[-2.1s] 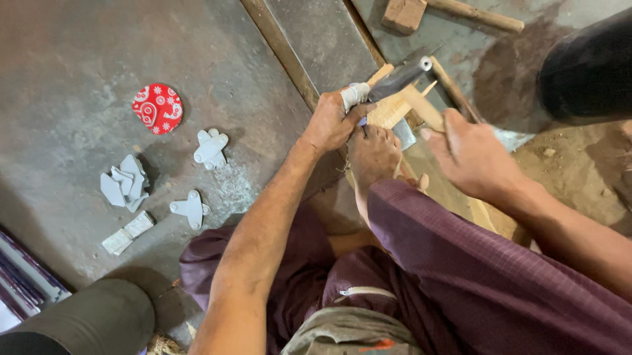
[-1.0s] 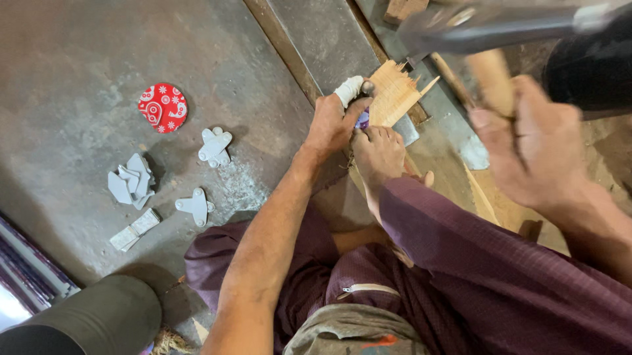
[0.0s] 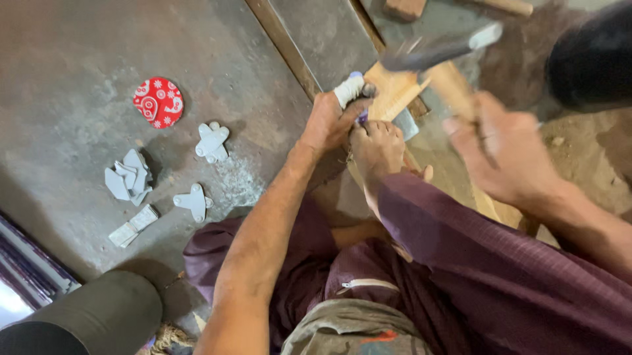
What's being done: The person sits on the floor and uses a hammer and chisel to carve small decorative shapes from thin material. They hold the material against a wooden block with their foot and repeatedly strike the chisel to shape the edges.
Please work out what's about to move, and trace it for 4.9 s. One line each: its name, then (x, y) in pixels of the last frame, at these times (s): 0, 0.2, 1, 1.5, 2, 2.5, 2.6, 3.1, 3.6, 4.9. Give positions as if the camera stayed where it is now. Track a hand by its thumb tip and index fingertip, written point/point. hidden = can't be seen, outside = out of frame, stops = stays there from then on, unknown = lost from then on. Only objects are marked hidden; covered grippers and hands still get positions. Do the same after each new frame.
steel-headed hammer with light wooden handle: (449, 87) (572, 87) (461, 87) (450, 92) (427, 109) (416, 126) (414, 128) (425, 116) (531, 104) (472, 109)
short metal chisel punch: (367, 91) (369, 94) (371, 98) (372, 103) hidden hidden hidden (352, 86) (365, 102) (333, 87)
oval sheet piece, purple patterned with grey back: (360, 106) (361, 103) (358, 90) (359, 85) (356, 80) (352, 103) (354, 103) (358, 110) (360, 114) (350, 103)
left hand: (367, 105)/(370, 92) (368, 104)/(371, 91) (370, 111)/(372, 98) (372, 115)/(374, 103) (362, 119)/(365, 106) (351, 117)/(356, 94) (352, 111)/(355, 86) (357, 97)/(359, 90) (364, 113)/(365, 99) (354, 97)/(339, 79)
right hand: (453, 124)/(467, 132) (505, 128)/(507, 158) (462, 128)/(469, 130) (463, 140)/(471, 140) (439, 142)/(453, 133) (431, 157)/(447, 159) (433, 161)/(444, 162) (438, 155)/(446, 144) (470, 136)/(466, 150) (465, 123)/(473, 143)

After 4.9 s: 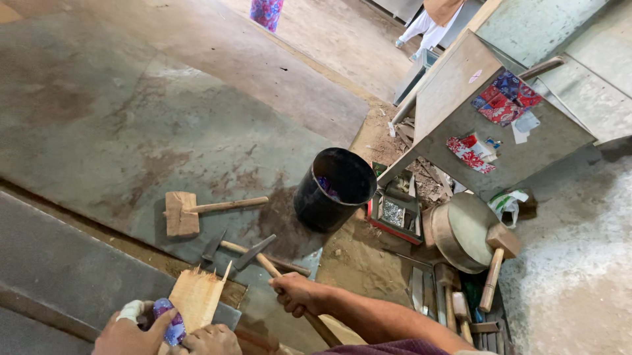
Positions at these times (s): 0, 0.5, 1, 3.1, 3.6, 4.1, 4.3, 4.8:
steel-headed hammer with light wooden handle: (269, 268) (266, 305) stops
short metal chisel punch: (144, 320) outside outside hidden hidden hidden hidden (143, 340)
oval sheet piece, purple patterned with grey back: (170, 322) (133, 341) outside hidden hidden hidden outside outside
oval sheet piece, purple patterned with grey back: outside outside outside hidden hidden outside (144, 347) (161, 313)
left hand: (170, 316)/(149, 308) (137, 309)/(138, 302) outside unknown
right hand: (269, 281)/(283, 290) (218, 344)/(216, 336) outside outside outside/(156, 354) (150, 346)/(140, 341) (158, 336)/(139, 334) (163, 291)/(152, 294)

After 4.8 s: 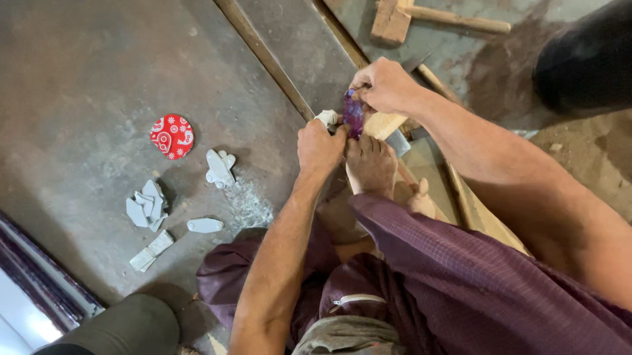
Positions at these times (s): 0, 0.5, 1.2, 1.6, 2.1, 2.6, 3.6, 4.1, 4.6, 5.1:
steel-headed hammer with light wooden handle: (450, 176) (450, 176) (450, 176) (445, 148) (446, 114) (387, 91) (414, 75) (470, 68) (488, 72) (545, 79)
short metal chisel punch: (332, 128) (302, 110) (336, 88) (342, 92) (345, 88) (348, 91) (355, 97) (357, 98) (360, 102) (361, 105)
oval sheet piece, purple patterned with grey back: (353, 113) (349, 121) (348, 124) (351, 124) (351, 122) (354, 124) (353, 125) stops
left hand: (347, 122)/(341, 116) (307, 88)/(307, 94) (344, 98)/(344, 85) (348, 100)/(347, 89) (350, 97)/(347, 88) (356, 101)/(349, 89) (357, 106)/(353, 95) (359, 108)/(357, 95) (360, 112)/(358, 98) (362, 114)/(360, 100)
right hand: (359, 92)/(349, 90) (353, 106)/(351, 96) (404, 102)/(415, 101) (449, 173)/(461, 177) (463, 142)/(475, 146) (420, 111)/(438, 110) (435, 117)/(449, 118) (446, 119)/(458, 118) (426, 118)/(441, 124) (462, 123)/(465, 132)

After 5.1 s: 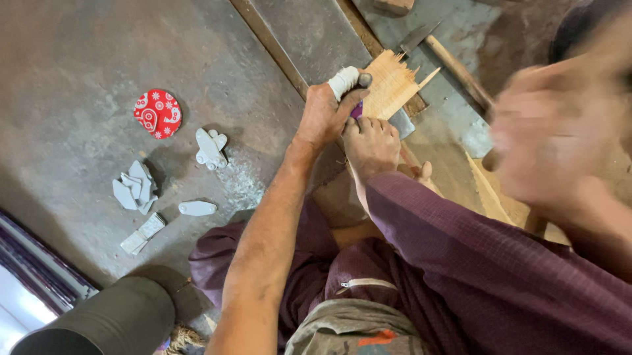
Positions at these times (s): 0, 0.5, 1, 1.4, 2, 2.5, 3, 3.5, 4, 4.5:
steel-headed hammer with light wooden handle: (602, 54) (451, 78) (596, 32) (443, 66) (570, 38) (590, 51) (585, 50) (575, 46) (586, 46) (582, 52)
short metal chisel punch: (363, 81) (350, 83) (360, 83) (359, 82) (360, 89) (361, 92) (364, 94) (365, 97) stops
oval sheet piece, purple patterned with grey back: (355, 108) (355, 107) (356, 109) (355, 108) (355, 108) (355, 108) (356, 104) (353, 94) (352, 85) (353, 85)
left hand: (364, 91)/(363, 76) (356, 92)/(355, 78) (360, 94)/(359, 76) (357, 94)/(357, 80) (356, 99)/(358, 84) (356, 103)/(360, 90) (360, 104)/(364, 90) (359, 105)/(364, 91) (360, 110)/(365, 95) (360, 112)/(367, 97)
right hand: (478, 104)/(481, 114) (462, 124)/(479, 124) (521, 108)/(521, 107) (470, 124)/(484, 129) (517, 124)/(515, 134) (400, 131)/(424, 121) (459, 138)/(471, 127) (505, 145)/(510, 142) (516, 139)/(521, 158) (515, 143)/(523, 155)

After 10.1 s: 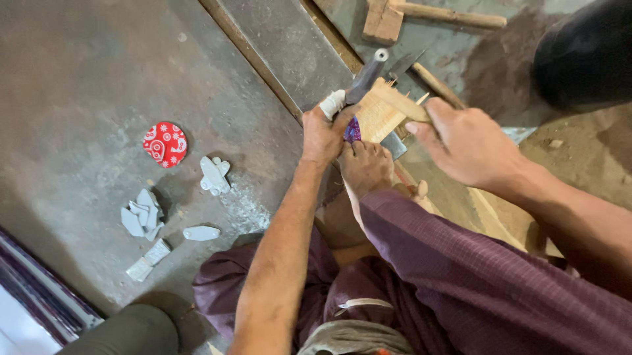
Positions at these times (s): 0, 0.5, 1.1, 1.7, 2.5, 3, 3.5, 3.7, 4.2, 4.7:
steel-headed hammer with light wooden handle: (397, 101) (394, 107) (447, 76) (511, 63) (400, 126) (404, 128) (425, 128) (441, 114) (433, 120) (431, 135)
short metal chisel punch: hidden hidden (354, 103) (356, 107) hidden hidden (363, 119) (362, 120) (363, 124) (375, 137)
oval sheet piece, purple patterned with grey back: (352, 129) (351, 130) (352, 131) (354, 133) (354, 132) (352, 131) (350, 125) (349, 127) (345, 112) (346, 115)
left hand: (355, 109)/(352, 94) (356, 111)/(353, 98) (358, 110)/(354, 99) (360, 115)/(356, 101) (363, 121)/(359, 106) (364, 124)/(360, 111) (364, 129)/(360, 117) (364, 129)/(361, 116) (364, 132)/(363, 118) (365, 143)/(368, 131)
right hand: (419, 126)/(436, 132) (413, 130)/(432, 134) (458, 127)/(468, 135) (477, 125)/(483, 131) (420, 149)/(438, 148) (427, 146)/(442, 146) (430, 151)/(446, 150) (452, 153)/(463, 157) (450, 157)/(461, 154) (441, 165)/(459, 163)

